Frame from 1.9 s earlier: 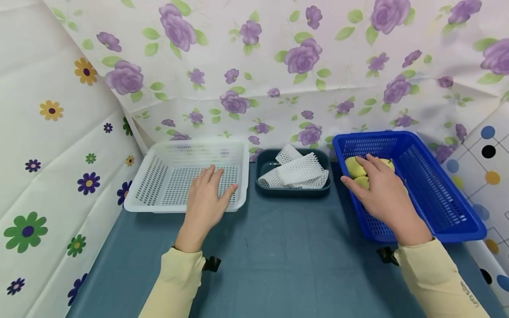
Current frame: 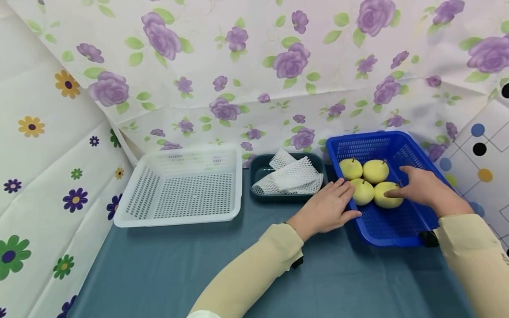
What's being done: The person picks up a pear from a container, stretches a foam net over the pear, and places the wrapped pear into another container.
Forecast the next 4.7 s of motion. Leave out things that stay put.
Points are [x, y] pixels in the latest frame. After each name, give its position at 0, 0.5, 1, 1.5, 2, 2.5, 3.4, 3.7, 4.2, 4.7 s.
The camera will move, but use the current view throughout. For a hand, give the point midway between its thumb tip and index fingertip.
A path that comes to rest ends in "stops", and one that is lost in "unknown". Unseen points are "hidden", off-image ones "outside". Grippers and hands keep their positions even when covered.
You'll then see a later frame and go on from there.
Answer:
yellow pear: [387, 195] [387, 195] [386, 195] [385, 195] [390, 196] [391, 187] [344, 176] [331, 173] [310, 188] [295, 202]
right hand: [385, 179] [381, 184] [375, 189] [377, 196] [379, 194] [380, 183] [334, 173] [324, 172] [303, 187] [288, 200]

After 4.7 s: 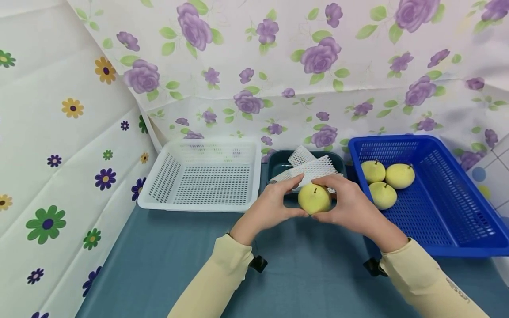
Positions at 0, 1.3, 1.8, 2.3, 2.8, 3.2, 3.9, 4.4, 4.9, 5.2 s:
yellow pear: [314, 200] [308, 222] stops
left hand: [303, 193] [301, 218] [304, 222] [303, 220] [299, 215] [285, 192] [279, 184] stops
right hand: [308, 198] [303, 218] [304, 221] [305, 219] [308, 215] [317, 195] [310, 173] [298, 172] stops

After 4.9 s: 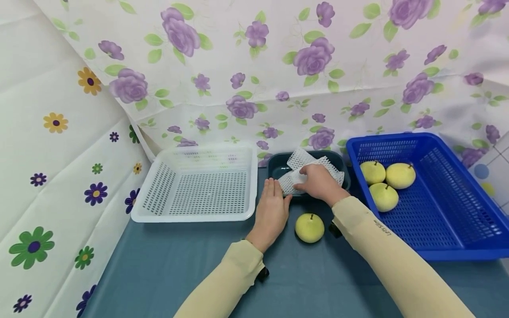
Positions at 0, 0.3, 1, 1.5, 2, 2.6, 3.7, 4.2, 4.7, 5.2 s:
white foam net sleeve: [305, 175] [306, 175] [307, 174] [307, 174] [303, 165] [310, 172] [316, 190] [321, 196] [315, 207] [301, 202]
left hand: [280, 186] [279, 188] [279, 188] [279, 188] [280, 187] [289, 175] [308, 201] [297, 185] stops
right hand: [293, 179] [296, 179] [299, 182] [301, 186] [304, 166] [317, 170] [317, 186] [328, 170] [306, 179] [307, 182]

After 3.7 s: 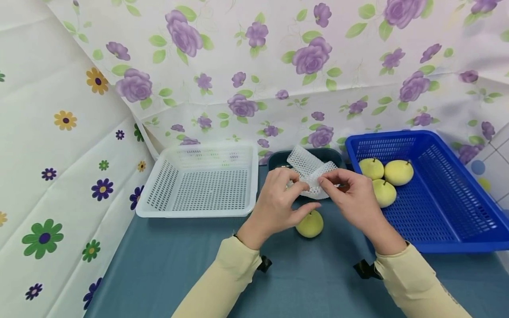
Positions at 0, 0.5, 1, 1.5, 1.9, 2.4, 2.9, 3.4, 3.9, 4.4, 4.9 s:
white foam net sleeve: [313, 184] [319, 190] [313, 201] [299, 197] [303, 197] [302, 194] [313, 208] [316, 208] [310, 209] stops
left hand: [307, 195] [296, 180] [297, 178] [296, 180] [297, 182] [299, 186] [297, 200] [300, 199] [300, 201] [297, 202] [295, 201]
right hand: [315, 180] [325, 165] [305, 175] [305, 178] [307, 180] [310, 182] [312, 201] [312, 199] [316, 206] [317, 204] [318, 200]

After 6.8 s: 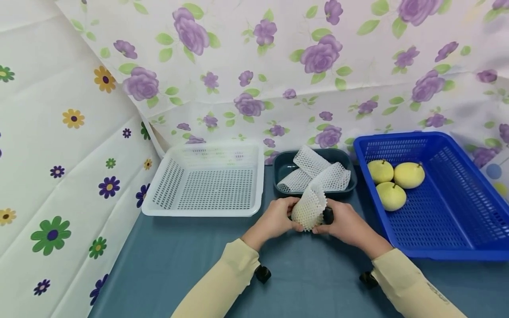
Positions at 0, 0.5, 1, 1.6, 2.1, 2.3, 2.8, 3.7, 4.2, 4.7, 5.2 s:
yellow pear: [307, 216] [307, 216] [306, 214] [307, 214] [307, 213] [307, 213] [307, 213] [309, 183] [309, 180] [309, 176] [304, 166]
white foam net sleeve: [309, 208] [308, 207] [305, 206] [307, 208] [307, 207] [307, 207] [307, 208] [310, 176] [309, 173] [309, 171] [304, 162]
left hand: [300, 212] [301, 206] [300, 209] [298, 210] [301, 211] [301, 212] [300, 212] [294, 179] [296, 178] [295, 177] [290, 169]
right hand: [308, 214] [304, 212] [301, 210] [305, 211] [305, 210] [304, 210] [304, 212] [311, 178] [313, 176] [312, 174] [314, 169]

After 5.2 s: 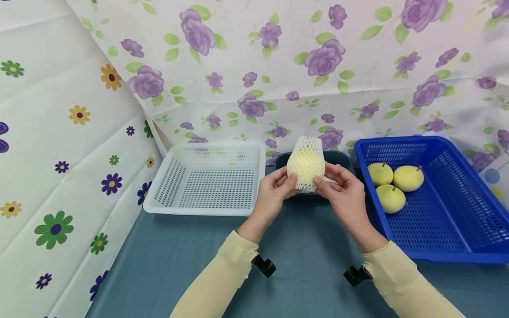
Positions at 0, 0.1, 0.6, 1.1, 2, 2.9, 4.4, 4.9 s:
yellow pear: [306, 167] [306, 167] [309, 169] [310, 166] [292, 165] [271, 160] [228, 158] [233, 157]
white foam net sleeve: [306, 163] [307, 163] [311, 163] [310, 162] [289, 160] [268, 156] [226, 153] [231, 152]
left hand: [292, 170] [293, 169] [294, 169] [291, 167] [292, 165] [272, 159] [229, 157] [234, 156]
right hand: [315, 170] [315, 171] [311, 171] [313, 170] [294, 169] [276, 164] [253, 196] [252, 198]

